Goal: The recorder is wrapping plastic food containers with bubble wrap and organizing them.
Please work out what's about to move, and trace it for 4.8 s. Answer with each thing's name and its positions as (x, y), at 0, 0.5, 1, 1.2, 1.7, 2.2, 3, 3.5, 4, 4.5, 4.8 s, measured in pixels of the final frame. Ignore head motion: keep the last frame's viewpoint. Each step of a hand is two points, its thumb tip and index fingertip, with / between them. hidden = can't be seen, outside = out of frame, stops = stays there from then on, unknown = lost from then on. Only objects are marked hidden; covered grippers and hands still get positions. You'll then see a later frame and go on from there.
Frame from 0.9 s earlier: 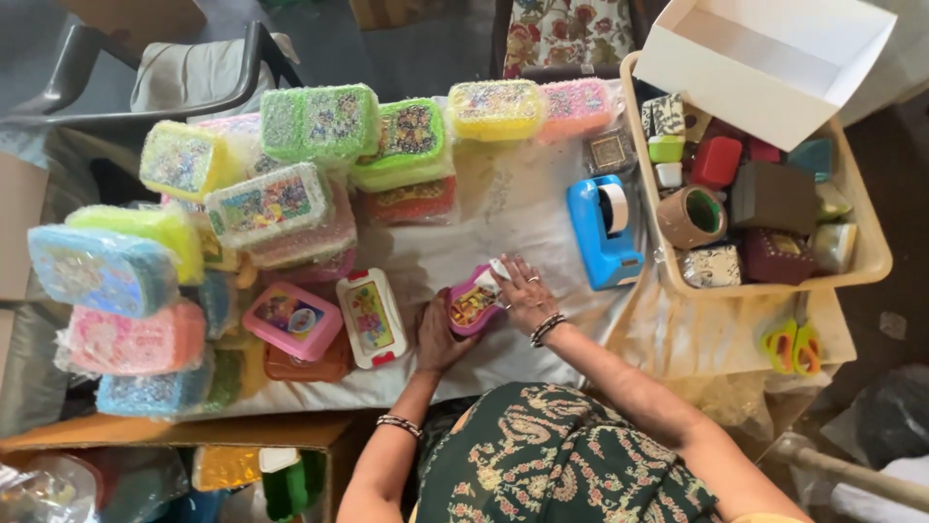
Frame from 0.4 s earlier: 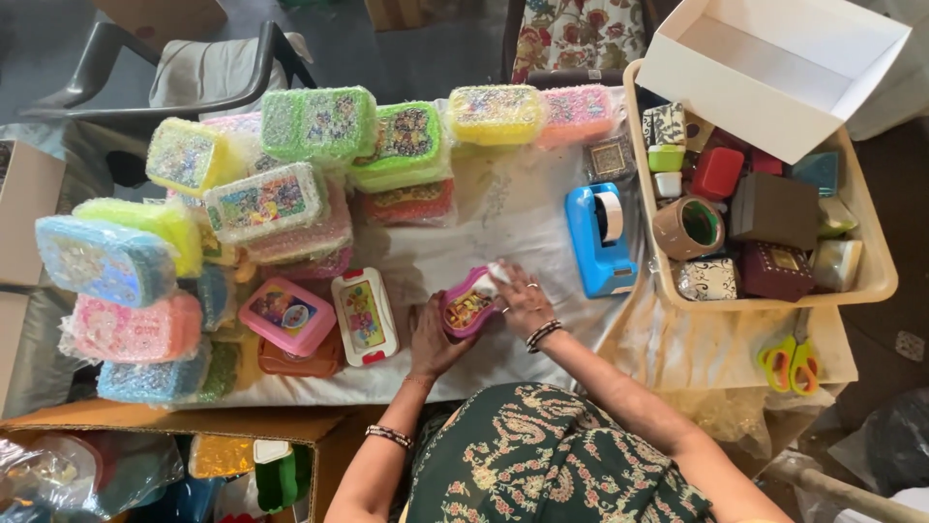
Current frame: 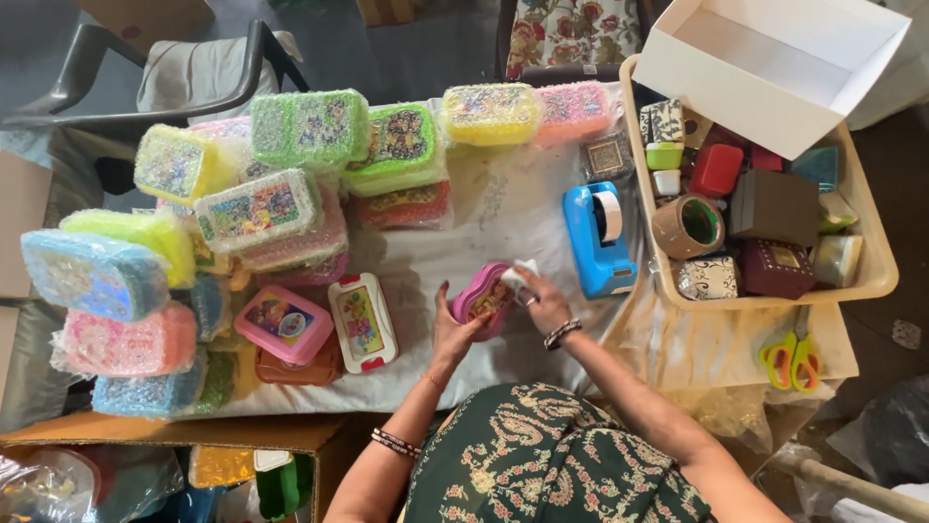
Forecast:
small pink curvy container with cartoon lid: (482, 296) (505, 279) (500, 289) (500, 293) (491, 298) (473, 295) (474, 290) (477, 289) (481, 305) stops
white wiping cloth: (518, 279) (481, 284) (523, 254) (484, 271) (500, 262) (492, 252) (479, 292) (512, 255) (500, 278) (480, 275) (469, 285)
left hand: (488, 315)/(443, 280) (489, 310)/(449, 267) (504, 320)/(477, 278) (497, 309)/(485, 290) (494, 321)/(477, 286) (469, 298)/(453, 284) (451, 297)/(449, 285) (456, 300)/(456, 292) (508, 334)/(505, 308) (496, 309)/(468, 271) (489, 311)/(471, 290)
right hand: (522, 292)/(516, 265) (485, 296)/(484, 282) (526, 247)/(526, 250) (491, 279)/(490, 271) (505, 251)/(504, 257) (501, 254)/(502, 253) (470, 315)/(456, 294) (516, 268)/(515, 246) (490, 294)/(498, 268) (477, 289)/(487, 265) (477, 291)/(467, 275)

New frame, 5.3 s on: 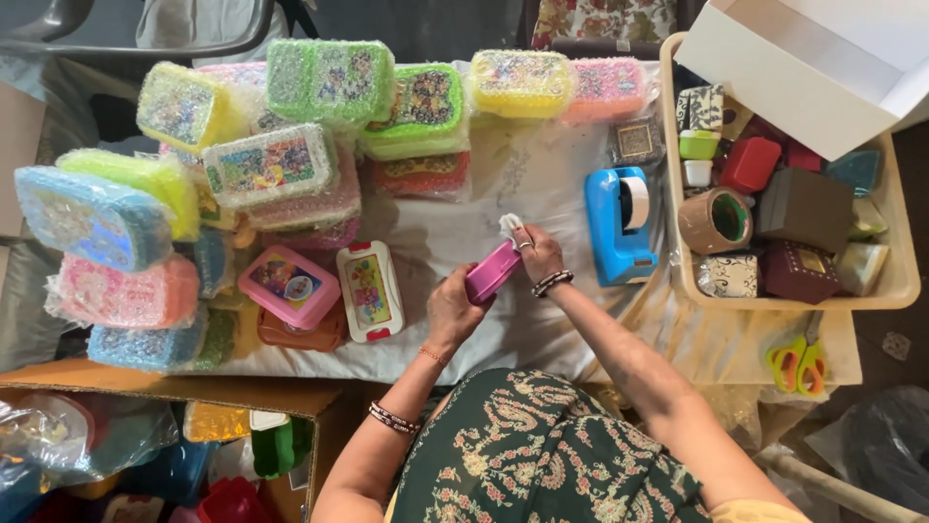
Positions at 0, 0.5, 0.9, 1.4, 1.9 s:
white wiping cloth: (511, 228) (476, 250) (491, 234) (474, 248) (522, 235)
right hand: (518, 229)/(516, 233) (488, 253)/(483, 244) (501, 236)/(499, 239) (487, 242)/(484, 242) (532, 214)/(518, 225)

